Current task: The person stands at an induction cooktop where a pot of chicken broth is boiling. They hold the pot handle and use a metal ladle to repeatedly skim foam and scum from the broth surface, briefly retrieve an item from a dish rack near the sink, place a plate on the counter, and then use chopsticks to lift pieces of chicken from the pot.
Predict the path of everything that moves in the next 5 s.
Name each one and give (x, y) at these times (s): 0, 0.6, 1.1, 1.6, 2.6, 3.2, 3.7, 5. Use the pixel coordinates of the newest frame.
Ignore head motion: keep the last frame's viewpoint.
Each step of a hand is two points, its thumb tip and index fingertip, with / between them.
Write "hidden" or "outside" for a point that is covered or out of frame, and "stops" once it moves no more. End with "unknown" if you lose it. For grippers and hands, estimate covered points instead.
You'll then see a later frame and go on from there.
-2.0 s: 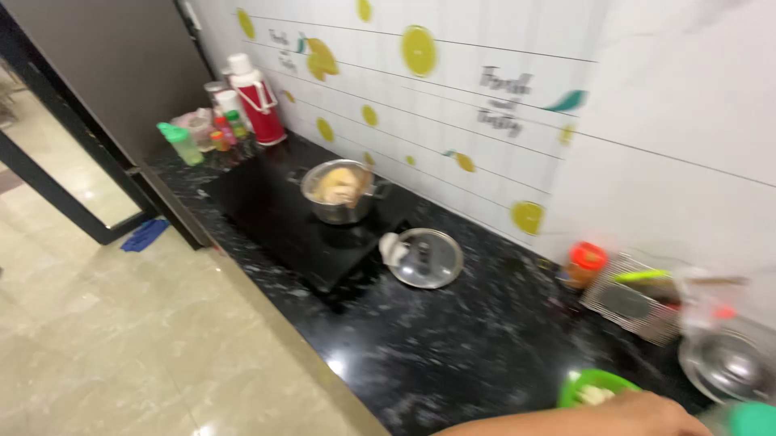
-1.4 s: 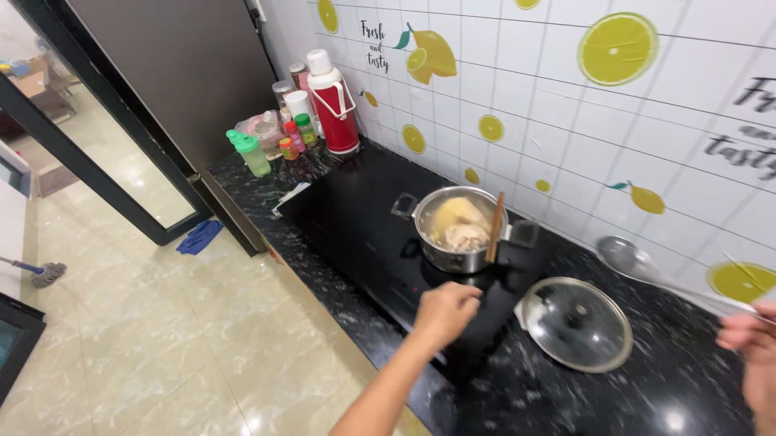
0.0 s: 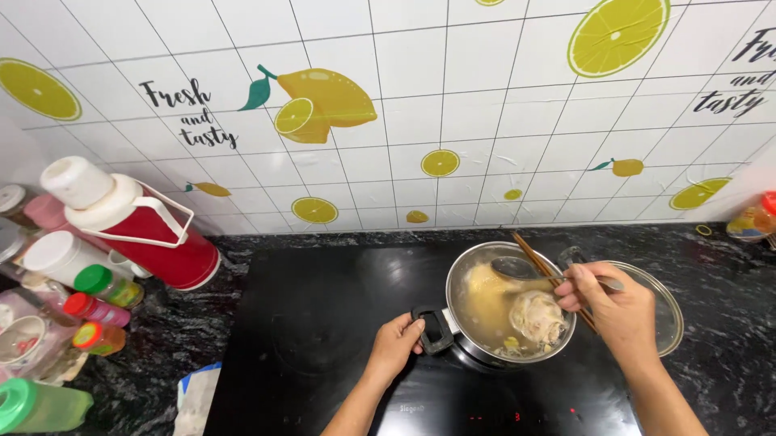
metal ladle: (555, 276) (539, 272) (533, 272) (522, 271) (524, 277) (505, 288) (502, 305) (521, 346)
right hand: (578, 270)/(569, 271) (560, 265)/(553, 266) (551, 263)/(545, 263) (532, 264)/(527, 264) (542, 279)/(534, 280) (521, 295)/(514, 296) (520, 320)/(511, 313) (549, 372)/(539, 361)

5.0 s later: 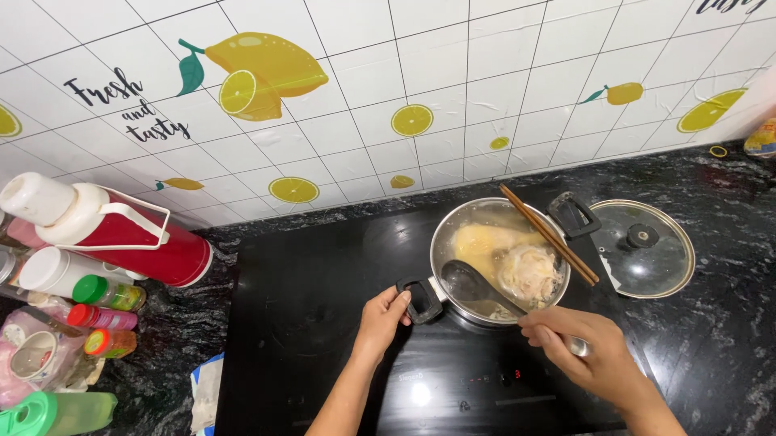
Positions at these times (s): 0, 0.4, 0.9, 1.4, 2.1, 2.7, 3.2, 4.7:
metal ladle: (509, 306) (549, 299) (569, 311) (561, 310) (540, 300) (553, 277) (562, 280) (636, 258)
pair of wooden chopsticks: (549, 235) (549, 235) (549, 235) (549, 235) (549, 235) (549, 235) (549, 235) (506, 287)
left hand: (409, 293)/(419, 296) (409, 294)/(419, 295) (410, 293)/(420, 300) (412, 293)/(421, 293) (411, 295)/(419, 296) (410, 296)/(420, 294) (395, 293)/(390, 282) (519, 342)/(534, 351)
right hand: (538, 330)/(528, 320) (615, 309)/(587, 303) (632, 315)/(605, 313) (617, 316)/(593, 315) (586, 300)/(564, 301) (611, 280)/(585, 280) (624, 282)/(597, 283) (712, 271)/(683, 270)

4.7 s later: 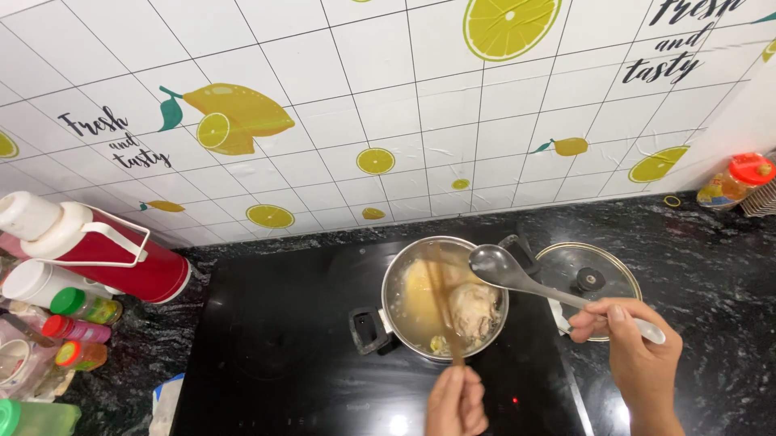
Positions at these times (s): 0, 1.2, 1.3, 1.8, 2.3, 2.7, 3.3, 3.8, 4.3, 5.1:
metal ladle: (555, 293) (526, 302) (525, 302) (522, 298) (515, 289) (509, 280) (499, 272) (484, 266) (472, 264) (462, 262)
pair of wooden chopsticks: (446, 315) (373, 310) (373, 310) (373, 314) (376, 318) (378, 320) (382, 321) (385, 326) stops
left hand: (457, 370)/(470, 381) (382, 375)/(398, 381) (383, 374)/(399, 381) (382, 377)/(397, 387) (384, 383)/(399, 395) (388, 383)/(401, 396) (391, 385)/(404, 399) (393, 389)/(406, 402) stops
right hand: (617, 308)/(595, 306) (578, 309)/(558, 312) (578, 308)/(557, 311) (570, 302)/(551, 306) (562, 292)/(545, 297) (553, 280)/(535, 285) (538, 268)/(525, 273) (518, 261)/(507, 265) (505, 257)/(494, 262) (489, 255)/(481, 259)

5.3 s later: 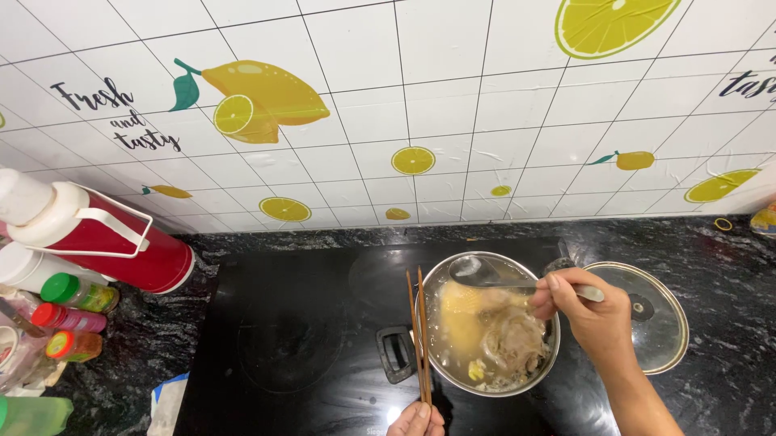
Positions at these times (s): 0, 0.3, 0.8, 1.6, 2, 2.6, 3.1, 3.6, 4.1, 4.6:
metal ladle: (521, 283) (521, 282) (532, 285) (601, 305) (590, 294) (574, 287) (554, 282) (547, 286) (549, 306) (506, 304)
right hand: (554, 279)/(542, 282) (552, 277)/(541, 279) (569, 283)/(556, 285) (676, 310)/(641, 306) (663, 292)/(628, 293) (643, 270)/(612, 281) (612, 249)/(587, 267) (606, 248)/(584, 266) (591, 257)/(578, 288) (512, 259)/(517, 288)

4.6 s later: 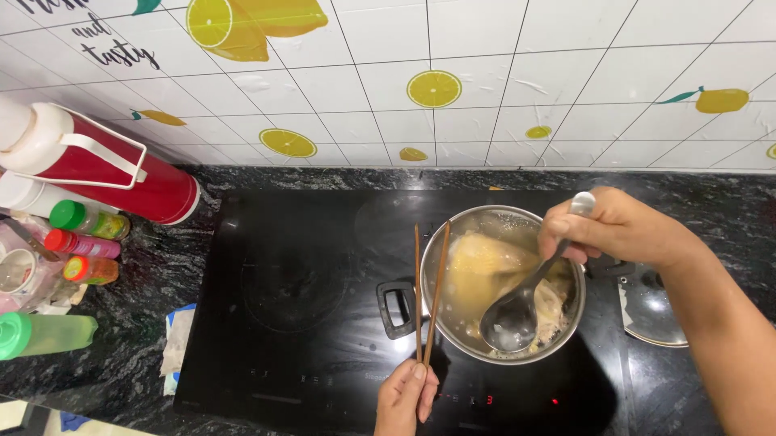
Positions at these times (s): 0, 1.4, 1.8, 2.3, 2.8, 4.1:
metal ladle: (538, 274) (516, 275) (513, 256) (502, 253) (508, 267) (516, 281)
pair of wooden chopsticks: (428, 298) (416, 297) (410, 297) (407, 296) (409, 293) (416, 292)
right hand: (554, 222)/(554, 256) (543, 214)/(533, 248) (547, 201)/(533, 232) (537, 207)/(523, 235) (547, 220)/(533, 248) (554, 233)/(539, 264)

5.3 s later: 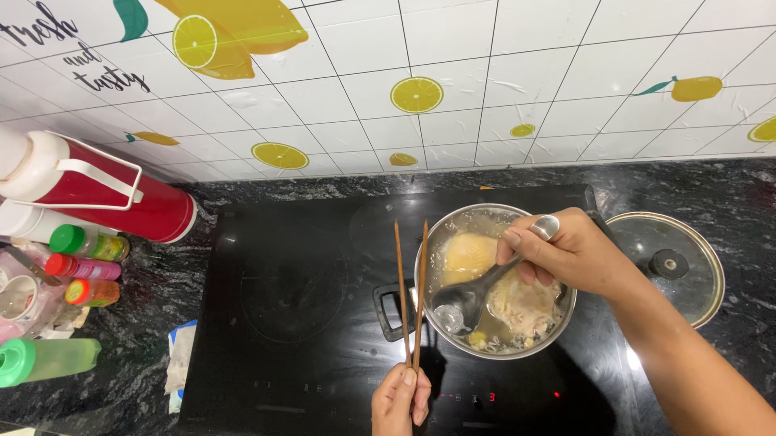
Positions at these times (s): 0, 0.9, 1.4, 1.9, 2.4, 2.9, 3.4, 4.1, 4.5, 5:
metal ladle: (493, 276) (498, 263) (554, 249) (594, 260) (552, 282) (537, 281) (525, 287) (530, 301) (527, 302) (537, 298)
right hand: (511, 234)/(505, 261) (533, 215)/(520, 246) (626, 202)/(599, 229) (682, 233)/(646, 256) (616, 260)/(585, 273) (593, 260)/(565, 275) (579, 266)/(552, 280) (584, 280)/(557, 295) (578, 284)/(552, 297) (602, 273)/(573, 288)

